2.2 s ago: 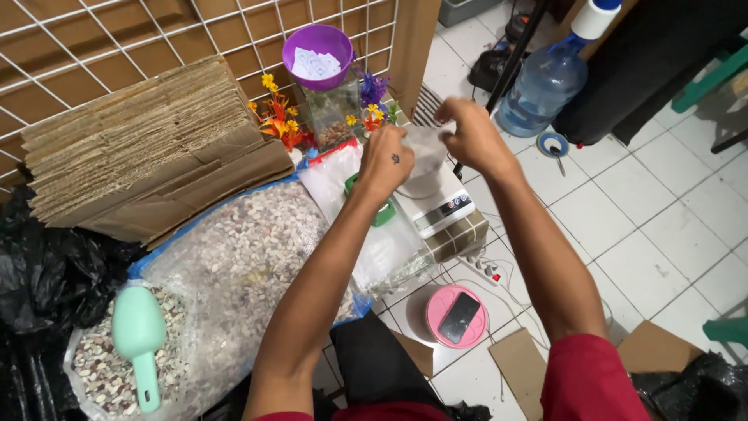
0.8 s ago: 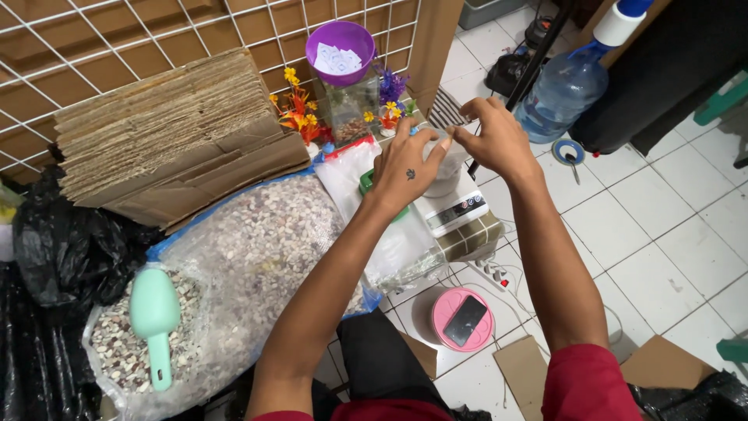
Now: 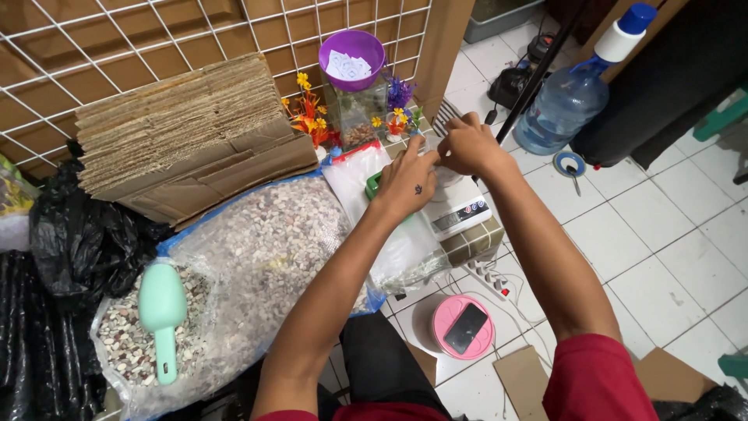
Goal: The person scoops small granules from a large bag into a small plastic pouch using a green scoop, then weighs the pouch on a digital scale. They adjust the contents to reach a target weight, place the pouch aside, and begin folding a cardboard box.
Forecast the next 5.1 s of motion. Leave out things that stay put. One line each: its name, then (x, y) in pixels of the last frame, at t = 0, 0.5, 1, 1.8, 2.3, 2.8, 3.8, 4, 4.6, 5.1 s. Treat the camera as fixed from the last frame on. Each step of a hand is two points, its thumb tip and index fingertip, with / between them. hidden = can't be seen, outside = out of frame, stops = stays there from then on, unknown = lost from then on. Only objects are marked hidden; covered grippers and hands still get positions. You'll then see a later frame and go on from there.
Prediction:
brown folding cardboard box: hidden hidden hidden hidden hidden hidden hidden (184, 158) (110, 109) (187, 107)
left hand: (431, 176)/(438, 164) (434, 181)/(436, 171) (426, 179)/(433, 147) unknown
right hand: (439, 163)/(438, 160) (438, 166)/(442, 164) (448, 147)/(453, 144) (298, 255)/(295, 247) (185, 309)/(180, 304) (208, 212)/(200, 203) (217, 160)/(216, 155) (211, 148)/(207, 146) (207, 80)/(195, 67) (273, 84)/(266, 72)

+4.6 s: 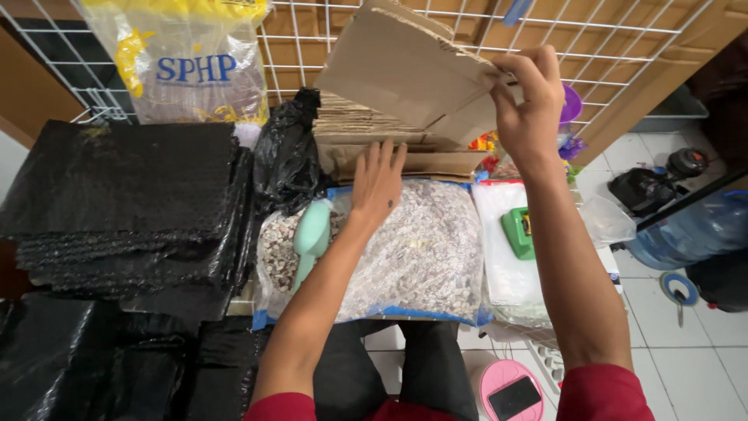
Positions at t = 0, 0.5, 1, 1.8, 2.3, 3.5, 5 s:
brown folding cardboard box: (411, 72) (461, 90) (467, 109) (471, 134) (481, 170) (445, 226) (456, 244)
left hand: (390, 173)/(402, 144) (371, 163)/(395, 147) (387, 163)/(393, 142) (389, 174)/(395, 145) (392, 176)/(387, 150) (393, 204)/(389, 162) (453, 206)/(448, 173)
right hand: (490, 76)/(494, 64) (539, 95)/(544, 85) (532, 112)/(544, 101) (536, 141)/(542, 126) (514, 180)/(516, 162) (485, 195)/(485, 171) (489, 278)/(478, 225)

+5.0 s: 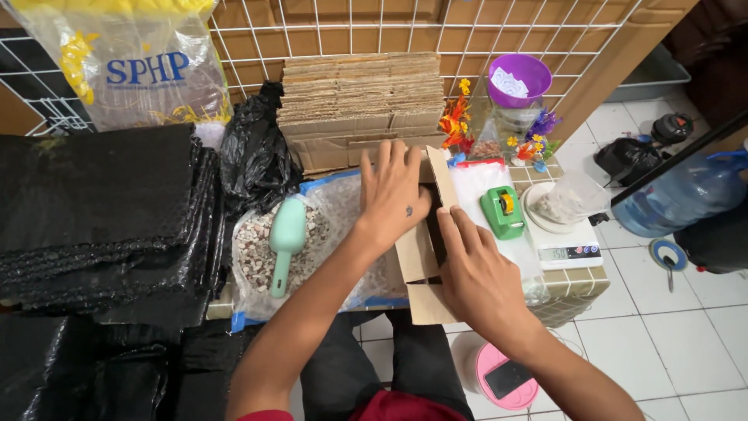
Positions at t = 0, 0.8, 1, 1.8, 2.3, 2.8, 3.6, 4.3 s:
brown folding cardboard box: (425, 234) (423, 229) (420, 231) (419, 224) (415, 218) (413, 215) (413, 213) (396, 221)
left hand: (422, 195)/(415, 162) (416, 155)/(421, 152) (425, 176)/(424, 159) (416, 237)/(424, 220) (424, 299)/(414, 282) (400, 257)/(425, 255) (410, 257)/(374, 206) (349, 217)/(362, 220)
right hand: (459, 266)/(443, 213) (447, 283)/(432, 236) (433, 285)/(430, 235) (433, 268)/(445, 264) (446, 264)/(454, 267) (453, 258)/(457, 264) (422, 244)/(442, 200) (447, 214)/(438, 212)

